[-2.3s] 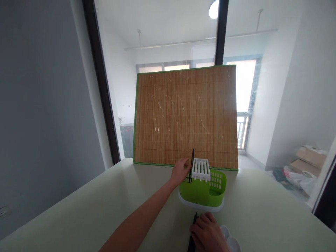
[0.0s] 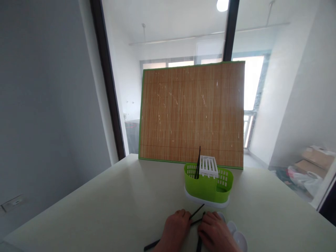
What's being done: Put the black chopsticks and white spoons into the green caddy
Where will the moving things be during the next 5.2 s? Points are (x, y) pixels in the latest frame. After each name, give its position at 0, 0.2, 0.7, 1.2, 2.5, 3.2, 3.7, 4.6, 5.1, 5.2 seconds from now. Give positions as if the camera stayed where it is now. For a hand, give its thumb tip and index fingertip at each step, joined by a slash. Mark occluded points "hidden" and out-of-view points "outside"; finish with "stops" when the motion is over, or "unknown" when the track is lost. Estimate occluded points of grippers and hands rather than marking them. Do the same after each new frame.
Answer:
black chopsticks: (178, 228) (179, 229) (181, 207) (195, 207) (184, 148) (195, 163) stops
left hand: (188, 221)/(190, 220) (190, 224)/(190, 222) (187, 205)/(188, 205) (196, 204)/(197, 203) (185, 146)/(185, 145) (196, 163)/(194, 164) (197, 166)/(197, 162) (196, 166)/(198, 161) (191, 209)/(192, 203) (196, 236)/(194, 229)
right hand: (201, 231)/(201, 236) (201, 231)/(202, 235) (202, 230)/(201, 231) (198, 238)/(192, 228) (199, 232)/(193, 228) (197, 232)/(197, 231) (197, 231)/(198, 231) (198, 230)/(200, 232) (200, 228)/(199, 231) (201, 228)/(198, 229)

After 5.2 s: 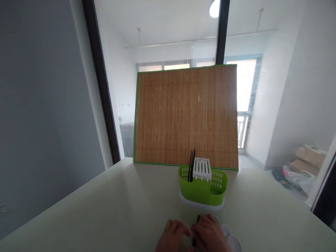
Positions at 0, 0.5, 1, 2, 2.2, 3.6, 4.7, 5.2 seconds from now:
black chopsticks: (195, 235) (184, 240) (180, 217) (193, 215) (187, 203) (190, 166) hidden hidden
white plastic spoon: (213, 224) (213, 224) (213, 224) (213, 224) (213, 224) (213, 224) (213, 224) (208, 231)
left hand: (190, 242)/(188, 235) (175, 251)/(179, 246) (175, 226)/(180, 222) (194, 216)/(196, 215) (187, 199)/(189, 198) (187, 168)/(187, 162) outside outside
right hand: (196, 233)/(192, 235) (199, 230)/(195, 233) (197, 237)/(192, 235) (194, 240)/(194, 241) (195, 240)/(191, 235) (197, 233)/(194, 234) (215, 215)/(216, 220) (213, 217)/(212, 220)

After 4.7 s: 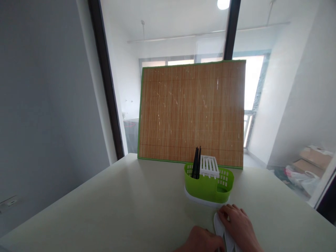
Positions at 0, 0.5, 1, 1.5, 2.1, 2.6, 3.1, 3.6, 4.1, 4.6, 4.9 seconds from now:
white plastic spoon: (219, 228) (216, 227) (212, 226) (198, 199) (189, 162) (191, 167) stops
white plastic spoon: (229, 241) (229, 241) (229, 241) (229, 241) (229, 241) (229, 241) (229, 241) (226, 230) (220, 227) (218, 228) (218, 235)
left hand: outside (219, 251)/(219, 249) (209, 223)/(207, 211) (190, 181)/(189, 179) (187, 155)/(186, 153) (188, 161)/(187, 158) (201, 212)/(204, 208) (202, 217)/(206, 213) (210, 228)/(214, 220) (215, 239)/(215, 238) (214, 225)/(215, 222)
right hand: (221, 212)/(221, 217) (219, 214)/(217, 217) (215, 210)/(213, 211) (214, 212)/(209, 208) (213, 212)/(208, 212) (214, 212)/(209, 213) (223, 217)/(222, 218) (226, 215)/(220, 213) (224, 217)/(220, 207) (223, 226)/(218, 217) (219, 230)/(213, 221)

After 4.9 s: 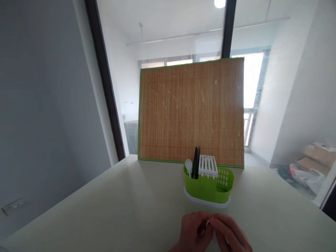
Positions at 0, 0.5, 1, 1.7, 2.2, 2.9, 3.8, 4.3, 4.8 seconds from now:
white plastic spoon: (215, 237) (189, 160) (187, 165) (187, 166) (187, 166) (187, 166) (187, 166) (187, 166) hidden
white plastic spoon: (239, 246) (239, 246) (239, 246) (239, 246) (237, 245) (210, 211) (202, 215) (201, 209) (178, 156)
left hand: (213, 227)/(214, 223) (182, 154)/(181, 151) (184, 159)/(184, 158) (196, 210)/(199, 206) (200, 219)/(204, 216) (202, 220)/(205, 213) (205, 225)/(206, 224) (197, 209)/(199, 205) (172, 152)/(171, 149)
right hand: (218, 231)/(211, 222) (221, 225)/(215, 219) (216, 224)/(210, 218) (226, 209)/(224, 209) (234, 237)/(233, 234) (219, 204)/(213, 196) (207, 218)/(202, 210) (208, 216)/(204, 207) (210, 214)/(206, 203)

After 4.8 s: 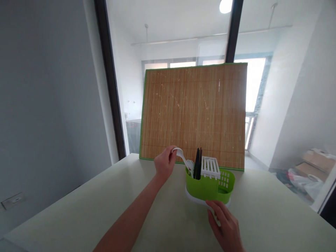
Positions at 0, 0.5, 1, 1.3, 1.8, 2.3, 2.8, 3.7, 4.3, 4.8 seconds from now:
green utensil caddy: (209, 188) (209, 188) (209, 188) (209, 188) (209, 188) (209, 188) (207, 187) (254, 184) (263, 183) (263, 183)
white plastic spoon: (182, 157) (188, 166) (188, 167) (189, 168) (189, 168) (189, 168) (189, 168) hidden hidden hidden
left hand: (176, 152)/(175, 149) (186, 160)/(186, 159) (186, 167)/(186, 161) (194, 208)/(191, 214) (195, 221)/(193, 226) (196, 221)/(193, 227) (196, 221)/(193, 228) (196, 220)/(192, 227) stops
right hand: (212, 214)/(207, 204) (209, 214)/(203, 207) (206, 215)/(200, 212) (203, 225)/(198, 224) (201, 225)/(200, 230) (219, 202)/(218, 192) (216, 194)/(219, 195) (269, 192)/(270, 193) (283, 195)/(285, 189) (208, 224)/(209, 227)

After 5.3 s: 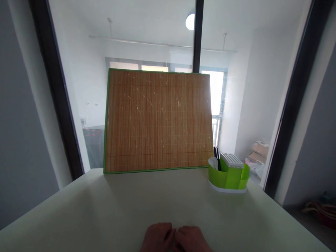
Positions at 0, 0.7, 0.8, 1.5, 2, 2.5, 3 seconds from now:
green utensil caddy: (228, 176) (228, 176) (228, 176) (229, 177) (196, 197) (173, 205) (173, 206)
left hand: (172, 230)/(168, 239) (176, 218)/(173, 226) (186, 206)/(185, 210) (219, 182)/(219, 172) (180, 198)/(180, 191) (149, 212)/(151, 203) (157, 181)/(148, 175)
right hand: (176, 248)/(178, 245) (174, 250)/(175, 243) (173, 250)/(175, 243) (173, 235)/(174, 240) (177, 249)/(177, 247) stops

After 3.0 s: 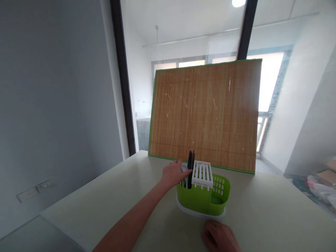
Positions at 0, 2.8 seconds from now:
left hand: (191, 170)/(183, 163) (146, 186)/(143, 183)

